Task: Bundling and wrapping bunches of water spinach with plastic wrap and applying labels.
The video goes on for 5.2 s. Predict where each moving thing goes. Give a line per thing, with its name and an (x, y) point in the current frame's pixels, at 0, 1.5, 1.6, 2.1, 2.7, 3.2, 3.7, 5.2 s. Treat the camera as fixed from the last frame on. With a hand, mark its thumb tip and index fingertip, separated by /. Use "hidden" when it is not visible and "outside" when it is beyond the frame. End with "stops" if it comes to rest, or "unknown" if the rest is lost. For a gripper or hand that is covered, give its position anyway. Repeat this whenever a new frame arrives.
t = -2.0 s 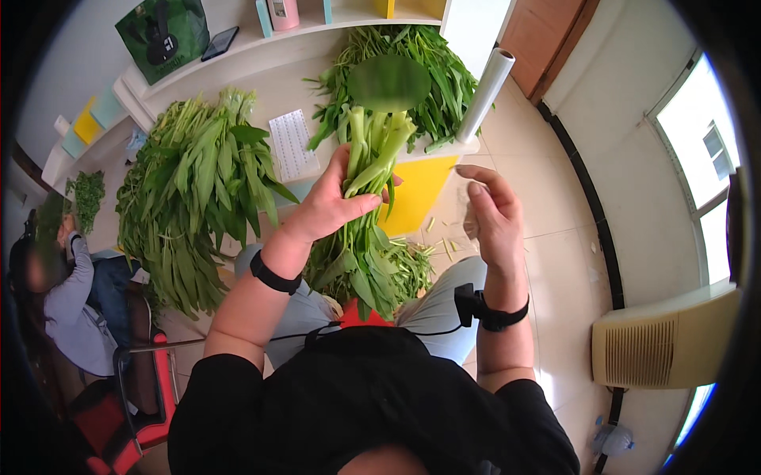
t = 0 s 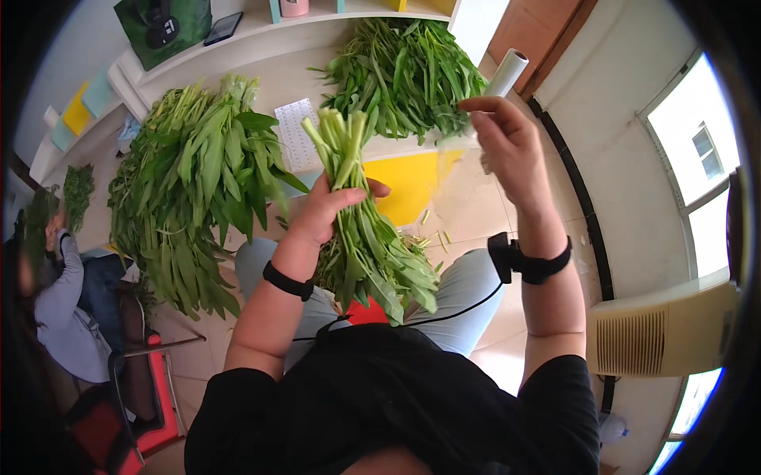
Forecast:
bunch of water spinach: (357, 216) (393, 203) (394, 203) (393, 203) (392, 197) (410, 199) (419, 196) (398, 205)
piece of clear plastic wrap: (458, 154) (382, 167) (379, 168) (381, 169) (384, 174) (399, 186) (383, 178) (367, 181)
left hand: (360, 196)/(368, 167) (386, 164)/(386, 147) (386, 166)/(385, 147) (394, 175)/(387, 151) (405, 174)/(384, 153) (397, 211)/(381, 188) (378, 166)/(377, 168) (371, 155)/(372, 145)
right hand: (475, 119)/(464, 110) (378, 146)/(379, 144) (376, 152)/(372, 149) (370, 161)/(390, 146) (371, 166)/(374, 159) (410, 160)/(402, 155) (415, 155)/(404, 151) (367, 192)/(370, 163)

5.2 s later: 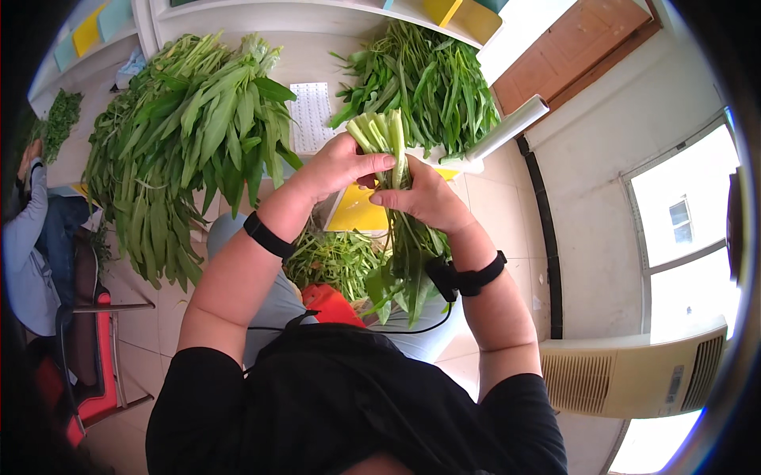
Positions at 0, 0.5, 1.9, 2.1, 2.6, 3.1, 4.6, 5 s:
bunch of water spinach: (404, 211) (409, 208) (392, 204) (390, 208) (400, 207) (390, 204) (365, 207) (351, 206)
piece of clear plastic wrap: (378, 180) (372, 181) (367, 178) (367, 176) (377, 163) (359, 165) (347, 166) (346, 164)
left hand: (393, 156)/(391, 147) (379, 185)/(376, 183) (386, 160)/(380, 153) (380, 160)/(379, 155) (348, 169)/(349, 173) (325, 141)/(329, 157) (343, 132)/(349, 147) (324, 126)/(326, 145)
right hand: (377, 192)/(383, 163) (386, 185)/(394, 162) (365, 183)/(389, 152) (366, 194)/(385, 146) (383, 186)/(399, 138) (374, 177)/(396, 133) (351, 183)/(366, 138) (354, 181)/(373, 137)

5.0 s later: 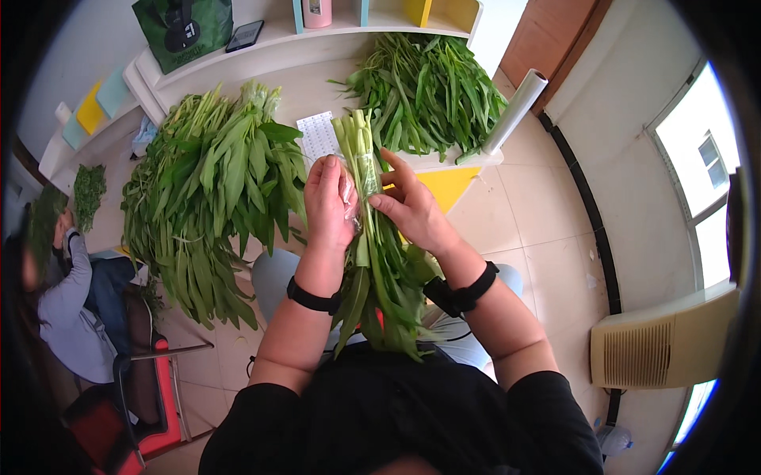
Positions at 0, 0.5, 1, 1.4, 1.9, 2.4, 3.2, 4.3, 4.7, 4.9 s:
bunch of water spinach: (373, 226) (387, 218) (382, 219) (366, 217) (373, 213) (372, 213) (373, 226) (398, 210) (384, 216) (385, 220)
piece of clear plastic wrap: (359, 188) (366, 184) (357, 176) (345, 184) (357, 177) (347, 178) (355, 183) (358, 174) (365, 176) (372, 178)
left hand: (330, 157)/(337, 174) (336, 154)/(345, 167) (331, 157)/(337, 172) (322, 152)/(331, 164) (324, 150)/(334, 165) (323, 153)/(339, 164) (335, 153)/(340, 164) (349, 166)/(354, 170) (350, 164)/(352, 161) (354, 167)/(360, 159)
right hand: (371, 202)/(380, 155) (377, 190)/(391, 139) (363, 191)/(377, 151) (359, 214)/(364, 159) (371, 205)/(376, 151) (370, 210)/(362, 161) (359, 215)/(369, 163) (382, 200)/(373, 160) (379, 199)/(390, 155) (377, 208)/(383, 166)

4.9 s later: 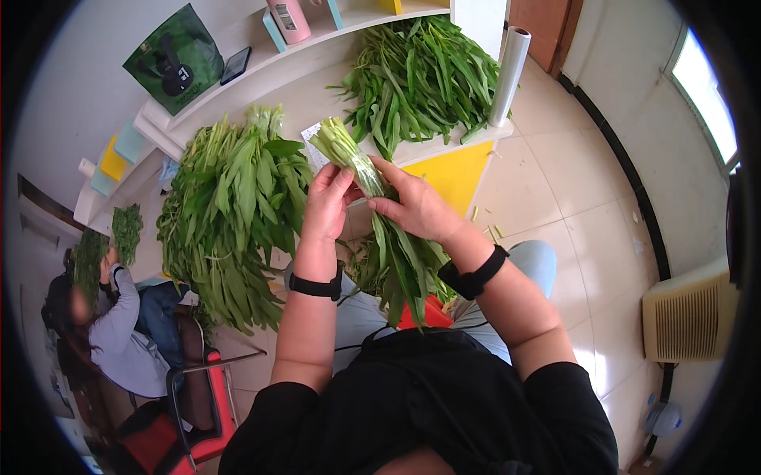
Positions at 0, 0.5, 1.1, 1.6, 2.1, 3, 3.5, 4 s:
bunch of water spinach: (386, 214) (397, 200) (394, 211) (384, 216) (366, 234) (350, 230) (342, 213) (340, 219)
piece of clear plastic wrap: (366, 176) (363, 174) (360, 188) (353, 197) (339, 218) (333, 212) (339, 197) (335, 200)
left hand: (347, 168)/(354, 159) (350, 163)/(381, 160) (340, 172)/(357, 174) (347, 179)/(355, 181) (344, 200)/(348, 206) (341, 196)/(342, 197) (348, 191)/(334, 175) (346, 195)/(340, 185)
right hand: (375, 204)/(374, 162) (381, 194)/(373, 162) (382, 217)/(364, 188) (380, 224)/(359, 199) (372, 161)/(369, 156) (362, 176)/(360, 169) (368, 189)/(358, 170) (379, 185)/(369, 171)

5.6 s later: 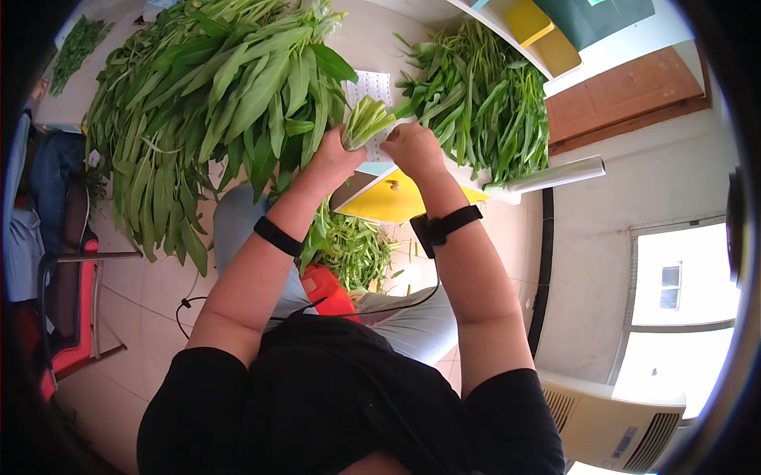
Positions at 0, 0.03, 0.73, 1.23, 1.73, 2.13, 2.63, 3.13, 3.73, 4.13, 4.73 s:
bunch of water spinach: (337, 178) (337, 178) (337, 178) (336, 177) (337, 177) (339, 182) (338, 182) (337, 184) (335, 187) (341, 195) (391, 224)
piece of clear plastic wrap: (351, 144) (351, 143) (352, 142) (353, 141) (352, 141) (355, 145) (358, 144) (358, 145) (355, 141) (350, 144) (389, 166)
small white label sticker: hidden hidden hidden hidden hidden hidden hidden (386, 151) (404, 139) (422, 145) (452, 196)
left hand: (367, 149)/(363, 138) (367, 149)/(363, 138) (367, 150)/(364, 139) (367, 150)/(365, 140) (368, 151)/(365, 141) (371, 153)/(371, 144) (373, 156)/(372, 145) (373, 154)/(373, 149) (371, 152)/(370, 140) (374, 142)/(375, 134) (412, 165)/(413, 161)
right hand: (385, 147)/(391, 143) (385, 147)/(392, 143) (384, 147)/(391, 143) (383, 146)/(392, 143) (383, 146)/(393, 143) (385, 144)/(393, 142) (389, 146)/(392, 146) (387, 149)/(388, 147) (410, 138)/(407, 138) (433, 147)/(427, 147) (467, 205)/(458, 199)

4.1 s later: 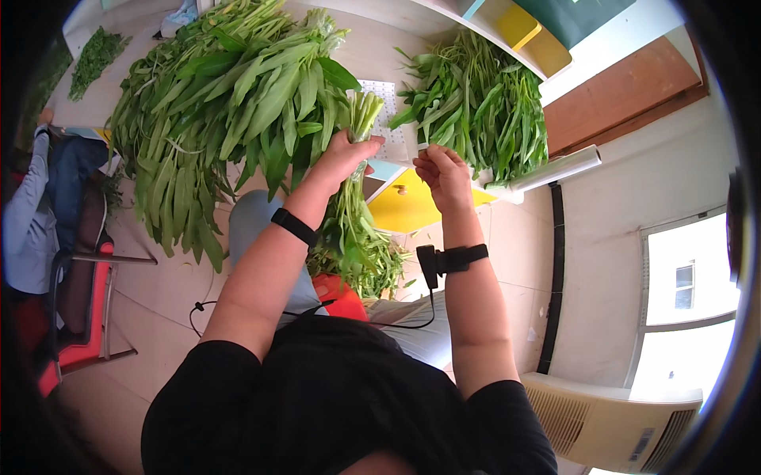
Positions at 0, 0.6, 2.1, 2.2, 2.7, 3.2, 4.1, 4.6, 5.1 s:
bunch of water spinach: (348, 196) (392, 212) (426, 223) (427, 224) (426, 227) (426, 228) (427, 223) (420, 223) (414, 221)
piece of clear plastic wrap: (356, 148) (388, 158) (431, 187) (431, 187) (433, 188) (430, 187) (431, 178) (422, 179) (416, 175)
small white label sticker: (422, 147) (448, 186) (454, 196) (455, 195) (457, 190) (451, 186) (439, 180) (436, 183) (432, 181)
left hand: (377, 145)/(378, 139) (408, 156)/(410, 155) (443, 162)/(438, 158) (440, 158)/(439, 162) (438, 153)/(445, 164) (440, 153)/(446, 162) (429, 145)/(441, 163) (419, 140)/(434, 161) (415, 139)/(430, 155)
right hand: (433, 148)/(427, 149) (462, 193)/(454, 188) (454, 210)/(466, 204) (453, 208)/(466, 204) (454, 206)/(468, 201) (447, 206)/(460, 198) (423, 227)/(445, 193) stops

